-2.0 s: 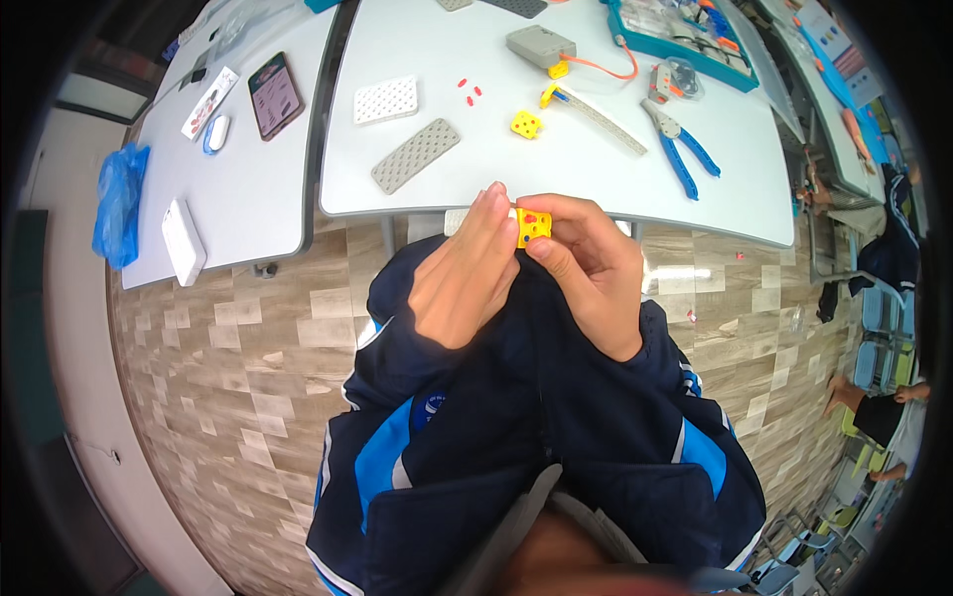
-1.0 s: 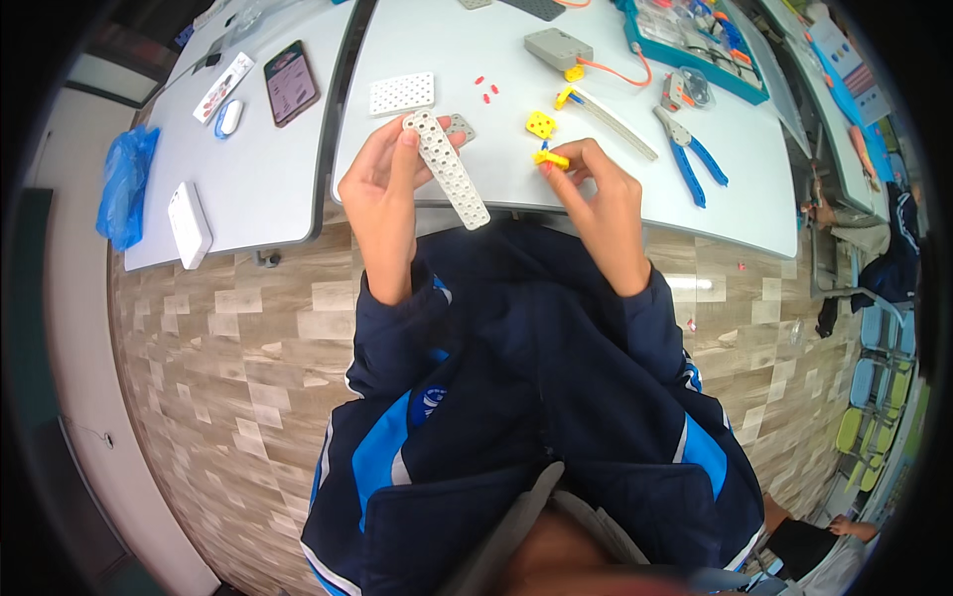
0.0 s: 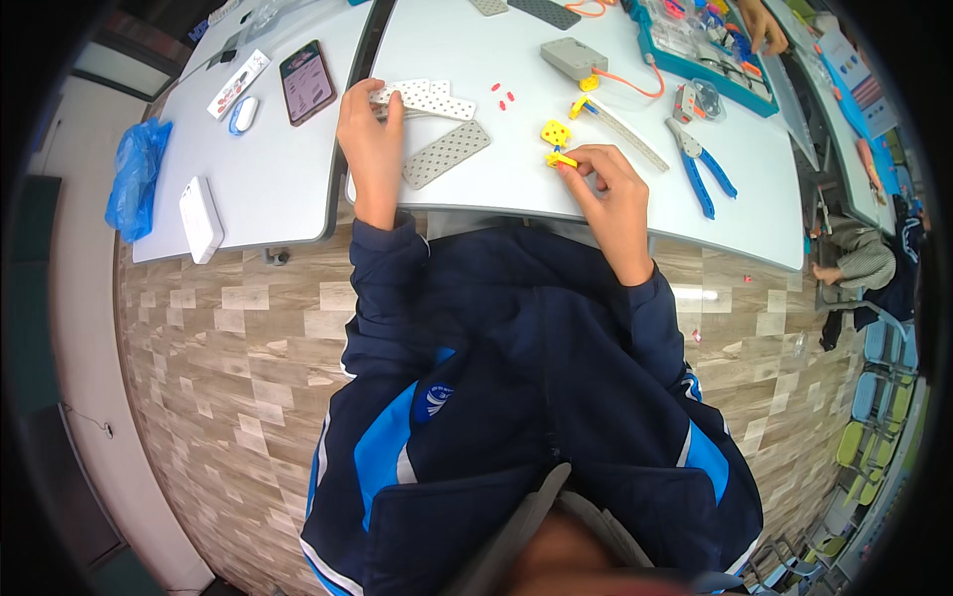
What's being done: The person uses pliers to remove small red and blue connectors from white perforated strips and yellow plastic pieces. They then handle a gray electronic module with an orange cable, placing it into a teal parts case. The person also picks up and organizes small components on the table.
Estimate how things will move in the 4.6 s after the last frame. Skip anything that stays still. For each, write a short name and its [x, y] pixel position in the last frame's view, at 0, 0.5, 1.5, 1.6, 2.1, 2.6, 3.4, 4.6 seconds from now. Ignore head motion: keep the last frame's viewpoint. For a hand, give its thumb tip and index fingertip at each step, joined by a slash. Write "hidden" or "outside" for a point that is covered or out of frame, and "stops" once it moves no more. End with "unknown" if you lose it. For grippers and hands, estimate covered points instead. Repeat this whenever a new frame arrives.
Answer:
long white perforated strip: [424, 103] [454, 125] stops
yellow plastic connector piece: [561, 159] [567, 157] [348, 95] [370, 98] [426, 73] [541, 152] [538, 164] [482, 149]
blue-handled gray pliers: [691, 153] [691, 153] [697, 156] [697, 157] [697, 157] [648, 203] [644, 213] [569, 231]
small white perforated plate: [404, 89] [430, 95] stops
small blue pin: [557, 149] [565, 145] [359, 93] [381, 97] [444, 112] [562, 156] [560, 169] [520, 159]
left hand: [394, 97]/[379, 87] [509, 144]/[493, 115] [355, 102]/[348, 87] [371, 104]/[368, 92] [432, 81]/[425, 61] [535, 160]/[555, 127] [539, 180]/[554, 142] [468, 137]/[502, 139]
right hand: [566, 168]/[571, 158] [571, 174]/[579, 164] [696, 187]/[724, 168] [695, 187]/[724, 168] [696, 186]/[727, 170] [673, 257]/[699, 181] [655, 272]/[698, 192] [610, 239]/[550, 286]

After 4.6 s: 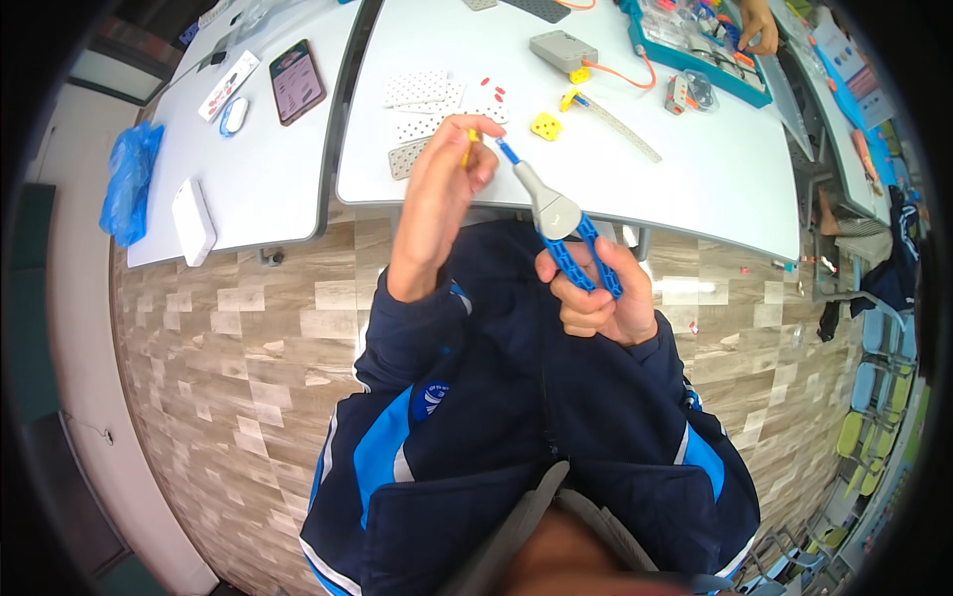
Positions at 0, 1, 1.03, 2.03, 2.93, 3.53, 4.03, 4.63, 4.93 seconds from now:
yellow plastic connector piece: [471, 143] [487, 66] [483, 65] [516, 145] [515, 139] [462, 118] [455, 130] [507, 39] [500, 45]
blue-handled gray pliers: [560, 223] [554, 231] [558, 229] [571, 197] [571, 209] [532, 233] [525, 236] [532, 252] [525, 254]
small blue pin: [508, 152] hidden hidden [497, 73] stops
small red pin: hidden hidden hidden [523, 151] [497, 166] [478, 178] hidden hidden hidden
left hand: [456, 131]/[491, 133] [504, 77]/[504, 67] [505, 75]/[505, 62] [517, 162]/[521, 119] [495, 142]/[525, 132] [443, 116]/[463, 107] [441, 122]/[461, 114] [498, 31]/[500, 38] [491, 35]/[494, 41]
right hand: [602, 231]/[542, 280] [594, 247]/[510, 261] [597, 250]/[514, 255] [568, 251]/[592, 181] [606, 209]/[558, 263] [570, 233]/[517, 277] [545, 253]/[533, 296] [551, 273]/[551, 307] [544, 277]/[539, 303]

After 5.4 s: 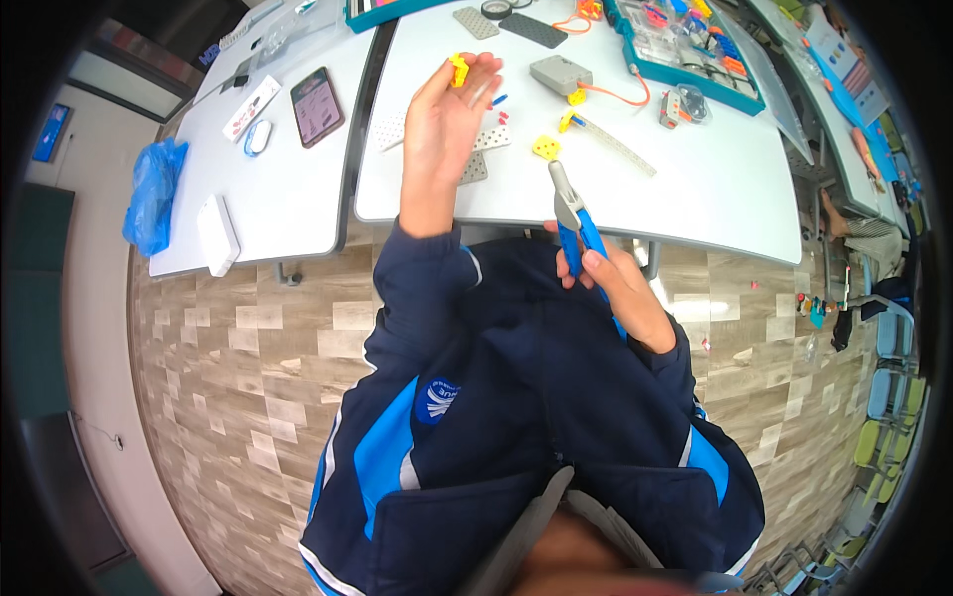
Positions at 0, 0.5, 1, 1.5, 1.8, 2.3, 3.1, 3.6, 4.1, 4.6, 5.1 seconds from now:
yellow plastic connector piece: [459, 69] [491, 159] [500, 173] [510, 179] [471, 170] [508, 178] [512, 147] [460, 121] hidden hidden hidden
blue-handled gray pliers: [572, 216] [552, 218] [558, 224] [561, 225] [555, 249] [577, 228] [592, 196] [619, 203] [690, 151] stops
small red pin: hidden hidden hidden hidden [500, 199] [538, 169] hidden hidden hidden [488, 99] [488, 99]
left hand: [450, 66]/[476, 61] [477, 147]/[510, 147] [494, 158]/[521, 172] [500, 164]/[531, 182] [442, 148]/[444, 154] [492, 155]/[524, 160] [551, 119]/[551, 142] [515, 105]/[498, 118] [503, 93]/[483, 96] [432, 102]/[403, 101] [450, 110]/[424, 94]
right hand: [581, 253]/[551, 233] [550, 260]/[569, 198] [563, 260]/[583, 194] [570, 257]/[583, 207] [587, 252]/[562, 302] [605, 234]/[565, 279] [634, 205]/[569, 242] [649, 222]/[623, 225] [691, 181]/[710, 175] [665, 143]/[672, 132] [514, 91]/[499, 87]

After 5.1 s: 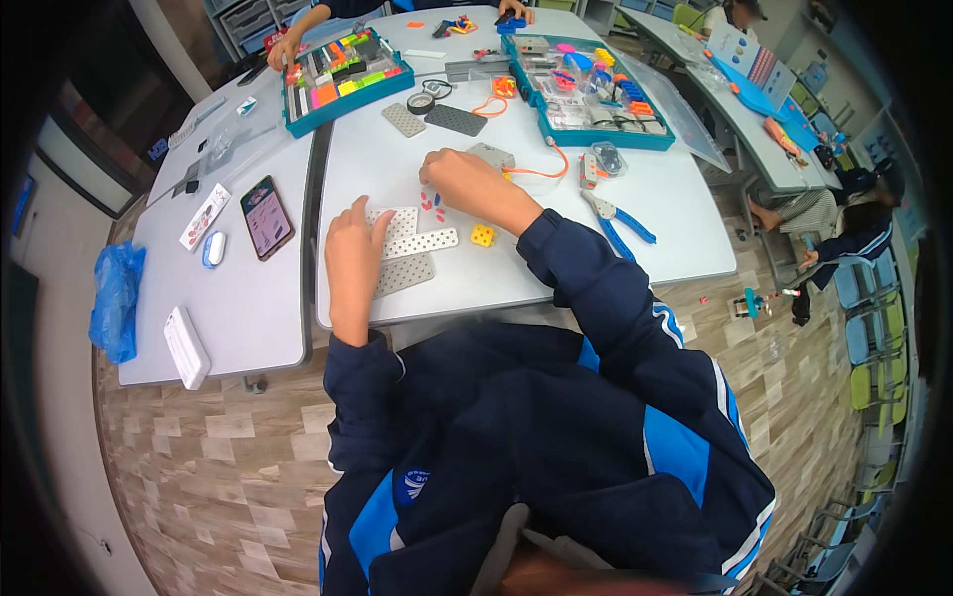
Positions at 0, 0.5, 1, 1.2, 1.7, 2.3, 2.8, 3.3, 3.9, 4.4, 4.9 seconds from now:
small blue pin: [436, 198] [432, 198] [425, 193] [430, 197] [425, 204] hidden hidden hidden hidden hidden [461, 169]
left hand: [390, 213]/[365, 200] [407, 217]/[397, 208] [396, 221]/[387, 224] stops
right hand: [444, 185]/[431, 182] [439, 190]/[433, 187] [442, 188]/[442, 186] [445, 187]/[448, 184] [420, 218]/[430, 184] [415, 189]/[419, 184] [412, 190]/[418, 185] [432, 127]/[438, 135] [433, 109]/[431, 124] [411, 192]/[433, 185] [430, 139]/[432, 159]

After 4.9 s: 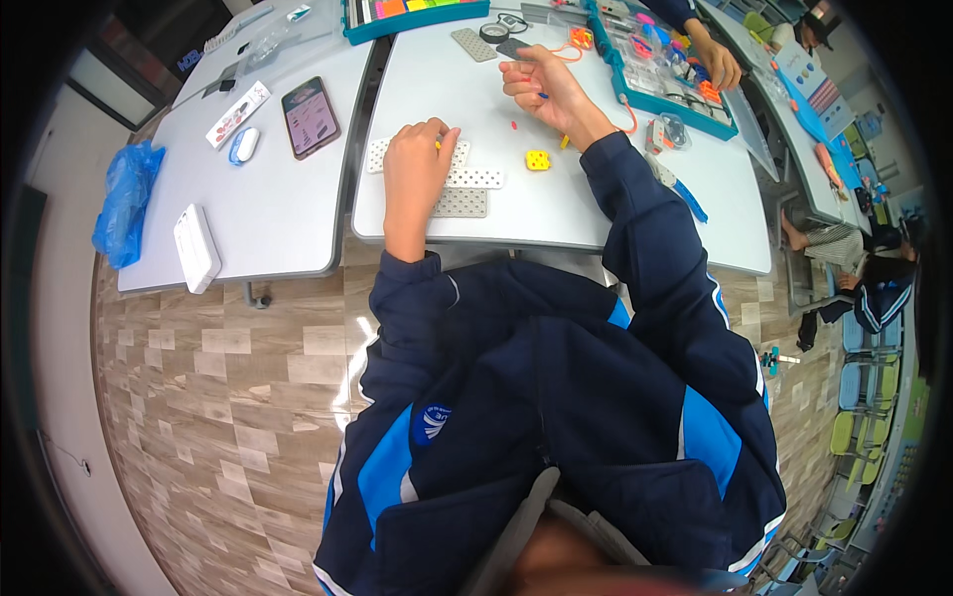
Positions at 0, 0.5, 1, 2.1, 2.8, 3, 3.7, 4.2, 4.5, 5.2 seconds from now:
yellow plastic connector piece: [438, 145] [437, 145] [435, 147] [439, 148] [428, 130] [455, 121] [472, 129] [483, 134] stops
yellow plastic connector piece: [538, 159] [538, 159] [538, 159] [538, 159] [538, 159] [538, 159] [563, 160] [617, 187] [649, 197] [604, 194]
blue-handled gray pliers: [670, 182] [670, 182] [670, 182] [670, 182] [670, 182] [670, 182] [670, 182] [670, 182] [670, 182] [604, 245]
small red pin: [512, 125] [548, 88] [582, 55] hidden hidden hidden hidden hidden hidden hidden
small red pin: hidden hidden hidden hidden hidden hidden hidden hidden [575, 210] [546, 205]
left hand: [456, 133]/[443, 140] [454, 131]/[442, 139] [454, 131]/[442, 135] [455, 133]/[443, 140] [424, 95]/[455, 108] [427, 95]/[465, 92] [511, 133]/[510, 116] [580, 206]/[575, 168] [576, 208]/[585, 179] [535, 190]/[548, 155]
right hand: [504, 66]/[501, 86] [504, 130]/[513, 132] [564, 63]/[560, 68] [586, 26]/[587, 23] [573, 68]/[567, 62] [578, 167]/[570, 153] [547, 178]/[548, 148] [584, 195]/[565, 204] [662, 189]/[675, 170] [601, 276]/[611, 222]

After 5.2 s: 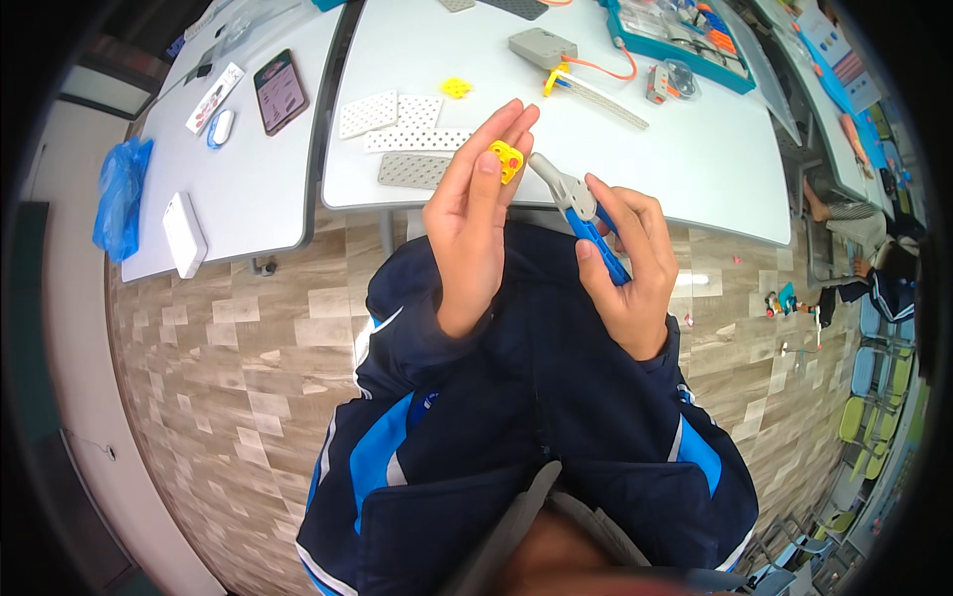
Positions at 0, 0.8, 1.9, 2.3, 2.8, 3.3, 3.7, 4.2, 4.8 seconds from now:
yellow plastic connector piece: [506, 161] hidden [503, 153] [512, 129] [505, 137] [498, 146] [491, 153] [476, 151] [484, 159]
blue-handled gray pliers: [584, 209] [572, 212] [543, 229] [574, 202] [576, 201] [621, 194] [584, 208] [561, 209] [559, 216]
small red pin: [514, 164] hidden [481, 155] [518, 129] [524, 120] [529, 113] stops
left hand: [491, 149]/[511, 107] [522, 178]/[551, 150] [479, 140]/[492, 150] [512, 111]/[508, 121] [535, 115]/[524, 126] [557, 115]/[533, 101] [447, 98]/[492, 74] [442, 115]/[486, 105] [437, 123]/[486, 117]
right hand: [583, 245]/[592, 182] [571, 231]/[571, 211] [589, 210]/[524, 261] [613, 189]/[554, 236] [610, 197]/[568, 241] [645, 196]/[598, 196] [575, 235]/[605, 179] [557, 237]/[581, 180] [556, 241]/[579, 186]

